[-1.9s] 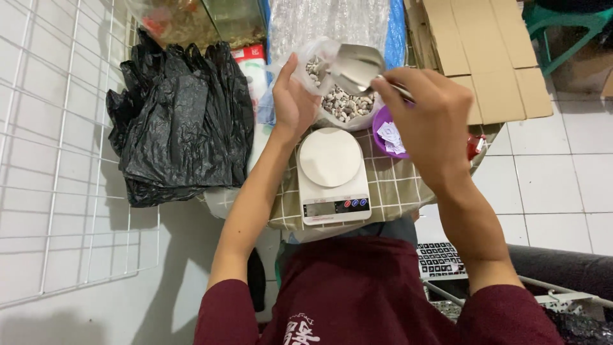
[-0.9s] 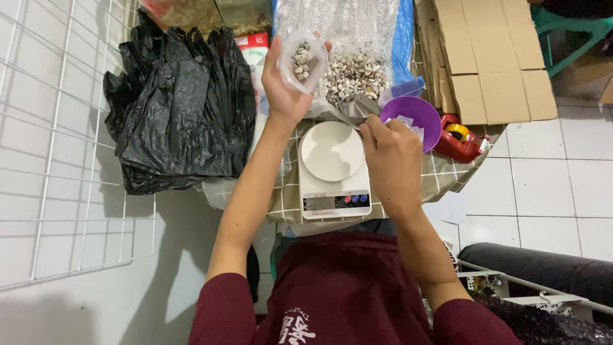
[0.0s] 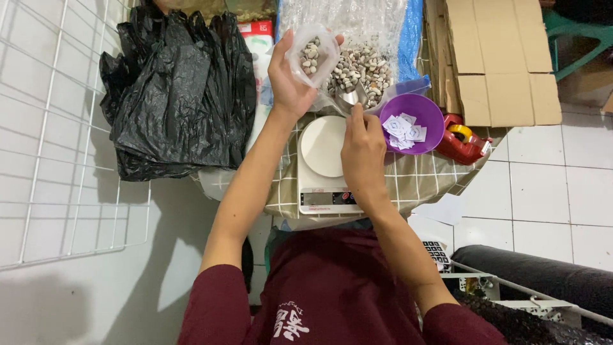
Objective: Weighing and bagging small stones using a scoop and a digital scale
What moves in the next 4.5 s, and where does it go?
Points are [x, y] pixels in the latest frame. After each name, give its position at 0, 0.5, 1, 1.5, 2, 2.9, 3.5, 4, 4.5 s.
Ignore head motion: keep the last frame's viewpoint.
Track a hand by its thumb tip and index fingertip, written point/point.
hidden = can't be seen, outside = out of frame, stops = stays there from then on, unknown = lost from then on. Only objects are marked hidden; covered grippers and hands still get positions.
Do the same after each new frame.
metal scoop: [353, 100] [368, 101] [393, 94] [347, 80] [322, 64] [390, 92] [364, 107] [362, 102] [360, 98]
left hand: [291, 35]/[317, 33] [289, 36]/[322, 32] [285, 34]/[327, 30] [288, 35]/[336, 36] [288, 37]/[331, 34] [274, 38]/[324, 27] [277, 31]/[316, 18] [283, 34]/[312, 28] [285, 35]/[309, 35]
right hand: [350, 123]/[357, 103] [373, 132]/[379, 112] [405, 123]/[410, 101] [365, 106]/[361, 86] [325, 76]/[335, 64] [412, 102]/[422, 98] [368, 125]/[376, 118] [360, 123]/[370, 114] [360, 122]/[367, 112]

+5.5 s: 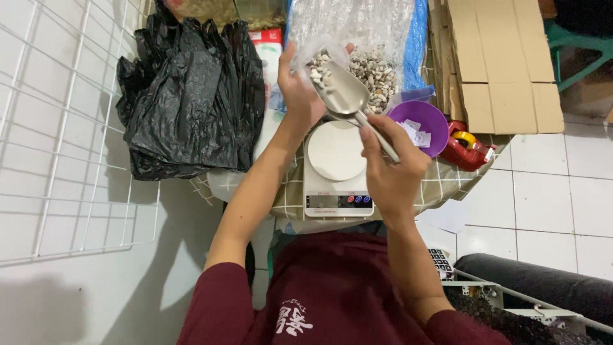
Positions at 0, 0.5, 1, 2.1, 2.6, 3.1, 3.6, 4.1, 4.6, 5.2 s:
metal scoop: [349, 99] [335, 75] [395, 113] [355, 95] [353, 94] [357, 93] [359, 96] [361, 99] [380, 101] [381, 86]
left hand: [291, 44]/[339, 43] [287, 43]/[336, 41] [290, 47]/[326, 37] [275, 49]/[307, 29] [279, 44]/[308, 31] [284, 46]/[315, 33] [288, 48]/[317, 36] [284, 46]/[314, 34] [274, 40]/[308, 25] [293, 39]/[316, 33]
right hand: [367, 130]/[371, 118] [349, 101]/[341, 97] [409, 115]/[412, 116] [352, 118]/[357, 104] [352, 115]/[357, 99] [354, 121]/[358, 103] [357, 124]/[362, 106] [361, 130]/[367, 114] [383, 137]/[389, 120] [396, 119]/[399, 103]

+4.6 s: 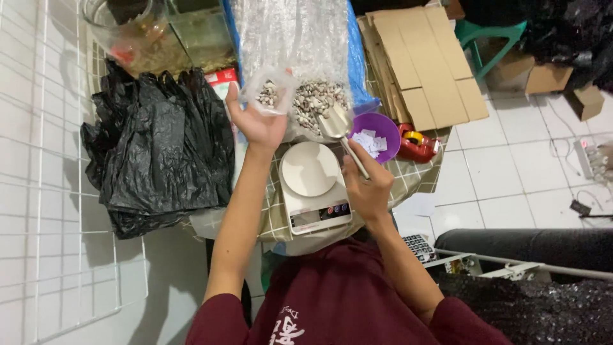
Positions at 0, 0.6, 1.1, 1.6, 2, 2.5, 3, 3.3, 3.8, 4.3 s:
metal scoop: [338, 127] [336, 115] [311, 102] [307, 83] [325, 102] [359, 105] [351, 95] [351, 92] [348, 96] [344, 99]
small clear plastic bag of stones: [270, 92] [285, 94] [288, 94] [284, 89] [275, 86] [266, 85] [273, 86] [274, 86] [276, 86] [281, 85]
left hand: [233, 87]/[261, 68] [250, 82]/[270, 73] [256, 82]/[279, 73] [253, 85]/[271, 72] [239, 82]/[273, 63] [233, 84]/[270, 63] [240, 84]/[271, 62] [239, 82]/[272, 62] [243, 82]/[274, 62] [246, 81]/[276, 63]
right hand: [347, 157]/[349, 142] [355, 141]/[354, 127] [318, 117]/[317, 104] [324, 108]/[319, 100] [352, 122]/[349, 116] [371, 127]/[367, 117] [361, 105]/[358, 86] [363, 98]/[372, 85] [362, 103]/[362, 91] [359, 108]/[357, 97]

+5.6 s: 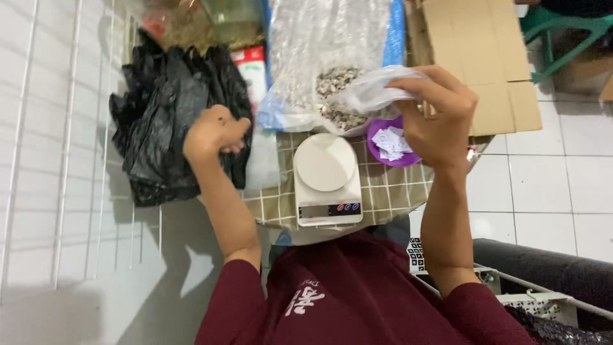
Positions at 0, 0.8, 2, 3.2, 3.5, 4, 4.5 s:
small clear plastic bag of stones: [372, 91] [374, 107] [386, 121] [388, 161] [362, 172] [330, 149] [312, 135]
left hand: [243, 123]/[238, 149] [248, 138]/[249, 129] [248, 81]/[241, 59] [385, 187]/[385, 170] [369, 202]/[356, 176] [324, 168]/[321, 154] [293, 146]/[295, 134]
right hand: [400, 94]/[390, 83] [408, 110]/[390, 101] [426, 130]/[405, 116] [399, 195]/[403, 182] [365, 197]/[373, 195] [341, 169]/[346, 164] [337, 196]/[347, 159]

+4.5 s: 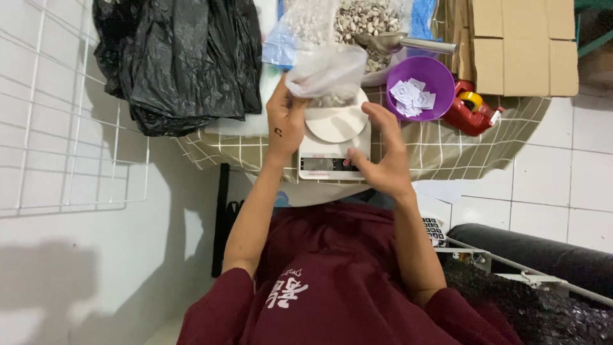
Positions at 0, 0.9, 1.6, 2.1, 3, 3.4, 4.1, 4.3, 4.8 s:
metal scoop: [393, 42] [393, 42] [393, 42] [393, 42] [393, 42] [393, 42] [392, 43] [400, 36] [410, 34]
small clear plastic bag of stones: [328, 77] [320, 74] [341, 80] [345, 92] stops
left hand: [306, 86]/[309, 72] [312, 86]/[309, 73] [335, 94]/[332, 68] [323, 107]/[318, 70] [313, 196]/[297, 198] [318, 205]/[303, 200] [346, 32]/[350, 24] [348, 36]/[355, 24] [343, 25]/[355, 20]
right hand: [348, 149]/[365, 106] [351, 163]/[363, 105] [363, 102]/[369, 95] [369, 111]/[370, 107] [406, 116]/[391, 128] [418, 120]/[402, 130] [431, 37]/[423, 37] [447, 34]/[436, 32] [463, 36]/[450, 39]

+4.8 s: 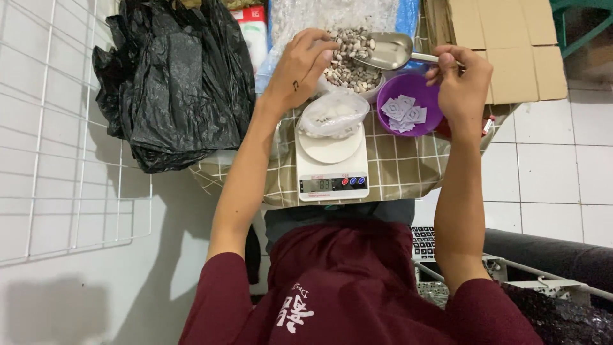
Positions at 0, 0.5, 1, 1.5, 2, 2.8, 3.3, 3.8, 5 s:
metal scoop: [394, 52] [415, 53] [426, 61] [406, 69] [384, 75] [424, 51] [372, 58] [362, 58] [413, 53]
left hand: [326, 52]/[339, 46] [336, 117]/[342, 93] [323, 88]/[323, 79] [324, 76]/[322, 66] [324, 73]/[323, 60] [303, 39]/[299, 43] [315, 49]/[311, 53] [326, 59]/[329, 53] [323, 59]/[322, 47]
right hand: [445, 50]/[432, 54] [471, 54]/[460, 57] [490, 55]/[477, 60] [475, 52]/[464, 56] [459, 57]/[443, 61] [489, 42]/[488, 39] [410, 58]/[414, 51] [396, 67]/[390, 68] [474, 48]/[461, 43]

